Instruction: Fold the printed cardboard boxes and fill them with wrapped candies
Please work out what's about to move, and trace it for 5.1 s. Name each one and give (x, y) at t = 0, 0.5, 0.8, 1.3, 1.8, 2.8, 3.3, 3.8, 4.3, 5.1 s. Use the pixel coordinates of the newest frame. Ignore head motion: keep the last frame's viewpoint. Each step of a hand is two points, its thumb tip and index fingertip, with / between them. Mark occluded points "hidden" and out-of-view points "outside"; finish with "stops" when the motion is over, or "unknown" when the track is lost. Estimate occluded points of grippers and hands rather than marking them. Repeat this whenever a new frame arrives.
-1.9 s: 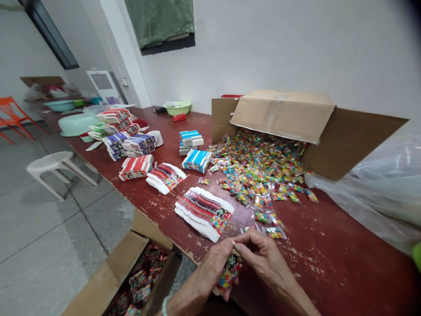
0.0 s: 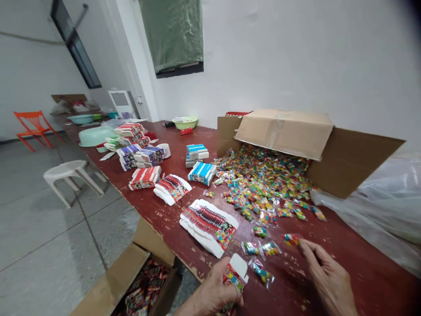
red printed candy box: (234, 279) (250, 281) (243, 281) (240, 290) (237, 289) hidden hidden hidden hidden hidden
red printed candy box: hidden hidden hidden hidden (227, 230) (227, 230) (235, 270) (231, 269) (238, 262) (230, 278)
wrapped colorful candy packet: (292, 240) (258, 265) hidden hidden hidden hidden hidden hidden hidden hidden
left hand: (239, 304)/(241, 279) outside/(256, 287) (258, 291)/(251, 272) (246, 264)/(248, 252) (234, 246)/(251, 250) (147, 287)/(147, 277) (237, 273)/(255, 282) (253, 282)/(252, 283) (241, 262)/(222, 236) (235, 253)/(232, 247)
right hand: (296, 246)/(292, 245) (262, 261)/(260, 272) (252, 270)/(250, 277) (245, 268)/(242, 265) (242, 265)/(244, 271) (228, 228)/(238, 222) (246, 239)/(248, 236) (246, 250)/(242, 237) (245, 249)/(246, 236) (240, 252)/(241, 257)

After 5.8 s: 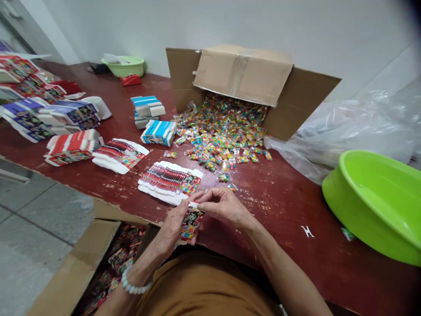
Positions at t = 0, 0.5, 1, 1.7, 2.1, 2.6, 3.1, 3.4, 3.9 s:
red printed candy box: (191, 223) (192, 225) (193, 230) (182, 259) (175, 232) (191, 225) (192, 233) (191, 234) (193, 229)
wrapped colorful candy packet: (232, 188) (232, 188) (232, 188) (231, 188) (222, 190) (195, 213) hidden hidden hidden
left hand: (190, 198)/(203, 193) (192, 200)/(205, 205) (193, 201)/(203, 203) (179, 254)/(175, 251) (181, 246)/(184, 236) (203, 235)/(202, 224) (197, 211)/(208, 217) (194, 208)/(205, 213) (195, 206)/(205, 203)
right hand: (197, 207)/(201, 209) (201, 206)/(196, 209) (200, 213)/(198, 220) (229, 189)/(233, 185) (223, 190)/(223, 187) (201, 211)/(199, 214) (200, 217)/(199, 214) (201, 216)/(197, 219) (196, 214)/(196, 216)

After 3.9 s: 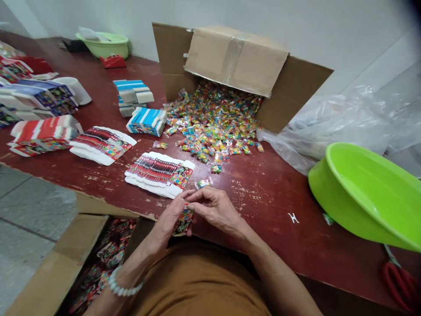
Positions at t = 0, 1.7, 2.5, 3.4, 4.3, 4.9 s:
red printed candy box: (182, 176) (182, 175) (177, 208) (185, 220) (179, 215) (181, 232)
left hand: (185, 197)/(196, 194) (140, 208)/(133, 190) (196, 213)/(196, 218) (184, 202)/(180, 201) (176, 195)/(192, 205) (184, 221)/(188, 215)
right hand: (187, 205)/(187, 207) (190, 164)/(195, 165) (187, 199)/(183, 190) (187, 195)/(194, 197) (187, 194)/(187, 195) (221, 167)/(222, 167)

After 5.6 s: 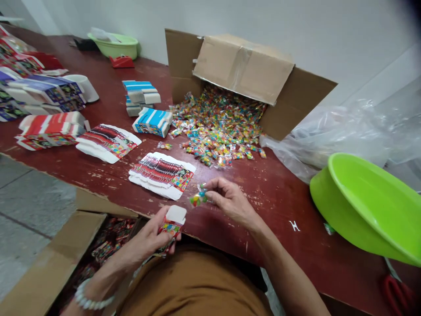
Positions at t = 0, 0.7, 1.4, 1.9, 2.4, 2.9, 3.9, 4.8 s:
red printed candy box: (168, 232) (179, 228) (175, 229) (129, 233) hidden hidden hidden hidden
red printed candy box: (183, 179) (183, 179) (183, 179) (183, 179) (180, 180) (182, 214) (191, 218) (197, 215)
left hand: (178, 232)/(179, 221) (186, 205)/(190, 195) (177, 196)/(195, 196) (139, 223)/(139, 210) unknown
right hand: (206, 193)/(204, 190) (185, 212)/(186, 201) (182, 212)/(185, 217) (183, 183)/(187, 169) (187, 169)/(193, 168) (188, 190)/(187, 183) (191, 197)/(193, 198) (196, 198)/(197, 198)

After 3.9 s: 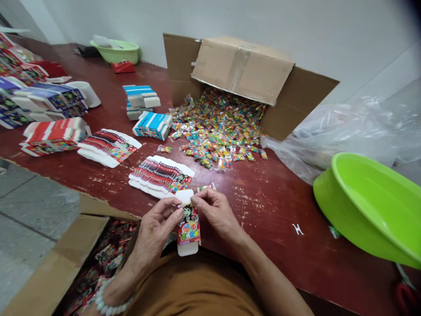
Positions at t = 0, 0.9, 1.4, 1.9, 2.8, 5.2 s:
red printed candy box: (189, 225) (195, 221) (193, 229) (166, 266) (191, 224) hidden
red printed candy box: (180, 183) (180, 183) (180, 183) (180, 183) (180, 183) (179, 195)
wrapped colorful candy packet: hidden hidden hidden (216, 202) (199, 218) hidden
left hand: (184, 209)/(180, 206) (190, 199)/(200, 196) (194, 204)/(202, 198) (161, 270)/(154, 264) (195, 232)/(197, 221) (160, 211)/(157, 191)
right hand: (190, 201)/(192, 203) (194, 203)/(196, 203) (195, 219)/(191, 219) (216, 208)/(220, 202) (202, 217)/(197, 205) (190, 178)/(197, 179)

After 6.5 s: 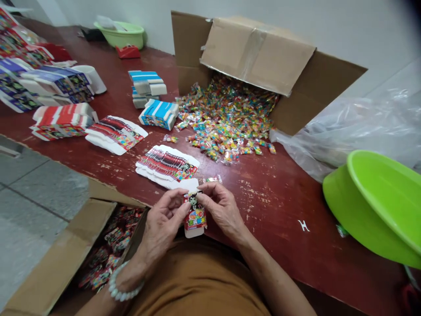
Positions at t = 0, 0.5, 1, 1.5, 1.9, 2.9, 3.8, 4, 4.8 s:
red printed candy box: (194, 213) (190, 227) (188, 222) (193, 234) (163, 255) (182, 224) (179, 225) (167, 225) hidden
left hand: (195, 204)/(189, 193) (196, 202)/(197, 196) (188, 195)/(204, 195) (193, 207)/(201, 205) (159, 259)/(160, 248) (187, 204)/(195, 205) (183, 197)/(194, 193) (172, 202)/(178, 191) unknown
right hand: (198, 195)/(199, 192) (204, 204)/(207, 203) (194, 200)/(198, 203) (221, 171)/(218, 162) (232, 159)/(227, 156) (190, 207)/(188, 194) (186, 209)/(184, 215) (178, 210)/(177, 206) (196, 166)/(201, 167)

